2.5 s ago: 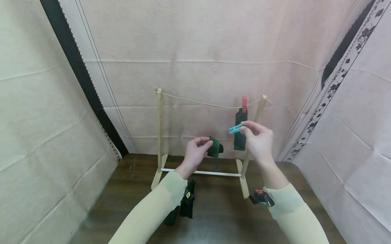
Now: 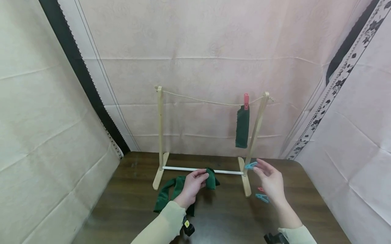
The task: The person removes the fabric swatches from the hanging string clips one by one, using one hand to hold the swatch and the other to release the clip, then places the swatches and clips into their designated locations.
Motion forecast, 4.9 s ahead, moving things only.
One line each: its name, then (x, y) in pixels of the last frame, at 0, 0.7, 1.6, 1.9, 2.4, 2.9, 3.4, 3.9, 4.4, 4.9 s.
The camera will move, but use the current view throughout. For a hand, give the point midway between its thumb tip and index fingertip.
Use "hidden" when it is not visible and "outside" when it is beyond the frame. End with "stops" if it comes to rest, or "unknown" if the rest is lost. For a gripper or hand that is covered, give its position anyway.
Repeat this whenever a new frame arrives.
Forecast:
green fabric swatch: (211, 179) (206, 188) (207, 195) (206, 196) (203, 196) (204, 200) stops
blue clothespin: (250, 165) (251, 167) (251, 167) (253, 168) (255, 172) (257, 175) (263, 182) (275, 187) (278, 190) (277, 190)
left hand: (207, 172) (202, 183) (204, 193) (202, 197) (201, 196) (198, 196) (197, 193) (196, 189) stops
right hand: (255, 163) (253, 165) (254, 165) (256, 167) (258, 170) (262, 172) (268, 178) (280, 185) (283, 188) (283, 190)

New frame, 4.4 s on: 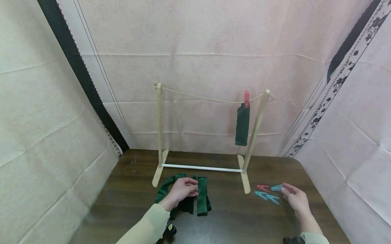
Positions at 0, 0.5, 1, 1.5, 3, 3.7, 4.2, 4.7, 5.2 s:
left hand: (196, 185) (195, 184) (195, 184) (200, 177) (234, 129) (240, 124) (243, 123) (240, 125) (240, 127)
right hand: (282, 186) (282, 188) (282, 188) (279, 175) (251, 98) (249, 90) (246, 91) (246, 91) (243, 93)

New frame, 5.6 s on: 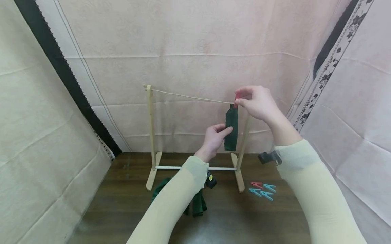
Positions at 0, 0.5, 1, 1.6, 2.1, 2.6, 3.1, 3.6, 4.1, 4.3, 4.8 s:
green fabric swatch: (231, 129) (231, 128) (231, 129) (229, 130) (227, 138) (226, 141) (222, 146) (215, 164) (213, 177) (213, 181) (214, 191)
red clothespin: (236, 100) (236, 101) (236, 102) (236, 99) (235, 96) (234, 101) (235, 119) (245, 154) (251, 179) (254, 181) (258, 190)
left hand: (231, 127) (231, 127) (230, 127) (228, 128) (226, 129) (225, 132) (221, 138) (212, 155) (209, 167) (210, 171) (209, 181)
right hand: (235, 96) (236, 96) (236, 95) (238, 92) (238, 90) (236, 96) (239, 114) (248, 153) (254, 176) (256, 179) (261, 192)

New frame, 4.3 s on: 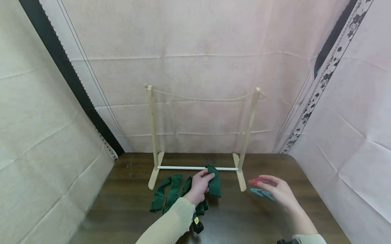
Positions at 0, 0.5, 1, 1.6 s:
green fabric swatch: (214, 181) (215, 191) (214, 196) (214, 198)
red clothespin: (255, 181) (259, 190) (266, 197) (270, 200)
left hand: (211, 171) (211, 181) (210, 187) (210, 185)
right hand: (257, 179) (262, 192) (268, 199) (272, 201)

